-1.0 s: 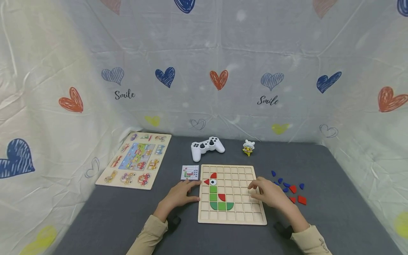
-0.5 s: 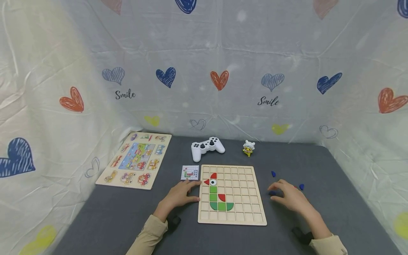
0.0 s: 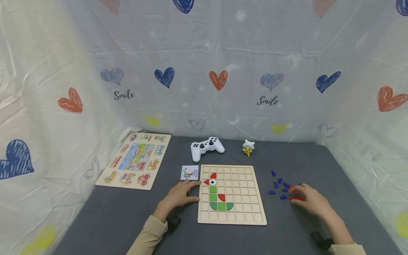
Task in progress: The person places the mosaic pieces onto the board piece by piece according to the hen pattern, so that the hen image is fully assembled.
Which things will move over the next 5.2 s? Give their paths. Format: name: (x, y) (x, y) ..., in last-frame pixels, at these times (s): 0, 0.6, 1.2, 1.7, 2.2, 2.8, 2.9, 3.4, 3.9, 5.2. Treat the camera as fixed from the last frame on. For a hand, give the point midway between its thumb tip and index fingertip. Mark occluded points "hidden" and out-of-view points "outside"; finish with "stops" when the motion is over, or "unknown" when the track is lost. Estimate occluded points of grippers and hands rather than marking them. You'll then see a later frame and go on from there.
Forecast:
red square mosaic piece: (302, 200) (302, 200) (301, 200) (299, 199) (290, 192) (261, 186) (258, 187) (242, 191) (232, 195) (229, 198)
right hand: (289, 200) (300, 202) (300, 202) (298, 202) (287, 196) (260, 188) (256, 188) (240, 193) (230, 197) (240, 194)

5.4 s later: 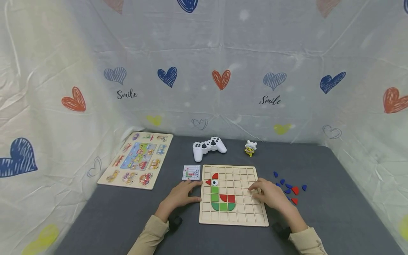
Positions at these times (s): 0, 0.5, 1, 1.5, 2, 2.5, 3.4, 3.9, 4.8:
red quarter-circle mosaic piece: (296, 191) (296, 191) (296, 191) (296, 191) (296, 192) (298, 193) (293, 191) (293, 192) (265, 193)
right hand: (249, 194) (269, 192) (285, 193) (294, 194) (295, 194) (296, 195) (291, 194) (290, 195) (262, 195)

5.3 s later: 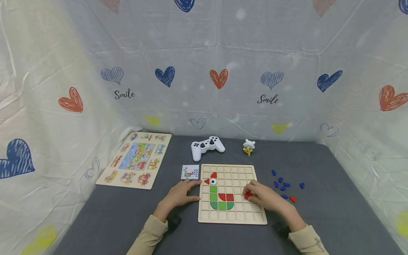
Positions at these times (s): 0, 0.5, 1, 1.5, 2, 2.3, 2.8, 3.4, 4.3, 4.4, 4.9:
red quarter-circle mosaic piece: (247, 195) (241, 197) stops
red triangle mosaic piece: (293, 199) (293, 199) (293, 199) (293, 199) (293, 199) (293, 199) (293, 199) (293, 198) (280, 199) (277, 199) (259, 200)
right hand: (245, 198) (238, 198) (235, 198) (243, 198) (260, 197) (272, 198) (286, 201) (290, 202) (278, 201) (275, 201) (257, 202)

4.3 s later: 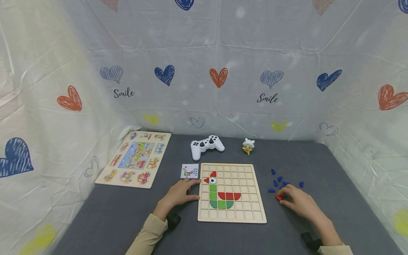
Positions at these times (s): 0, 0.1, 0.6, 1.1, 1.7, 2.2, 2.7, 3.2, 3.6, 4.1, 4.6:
red triangle mosaic piece: (279, 198) (276, 198) (259, 199) (244, 200) (230, 205) (223, 213) stops
right hand: (277, 200) (274, 200) (256, 201) (242, 202) (227, 208) (221, 215) (220, 218) (225, 213) (240, 204) (257, 196) (267, 193)

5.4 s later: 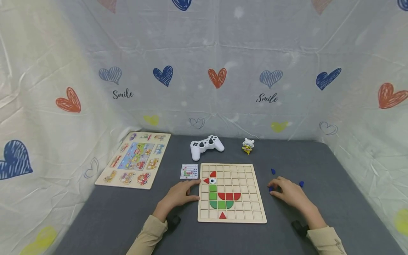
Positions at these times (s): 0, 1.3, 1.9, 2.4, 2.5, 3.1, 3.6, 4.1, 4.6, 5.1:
blue teardrop mosaic piece: (271, 189) (256, 186) (242, 189) (239, 189) stops
right hand: (268, 191) (254, 188) (240, 191) (237, 189) (236, 189) (237, 190) (245, 190) (260, 192) (274, 194) (280, 198)

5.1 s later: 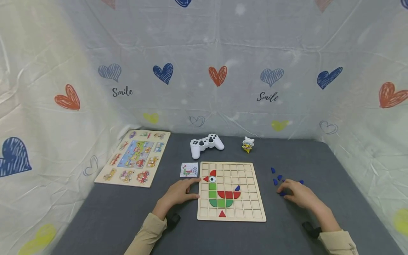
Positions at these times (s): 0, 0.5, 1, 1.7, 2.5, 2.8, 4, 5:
blue teardrop mosaic piece: (282, 194) (282, 193) (278, 190) (277, 193) (276, 192) (272, 190) (244, 180) (244, 181)
right hand: (280, 197) (278, 195) (275, 192) (275, 194) (275, 194) (271, 191) (243, 182) (243, 181)

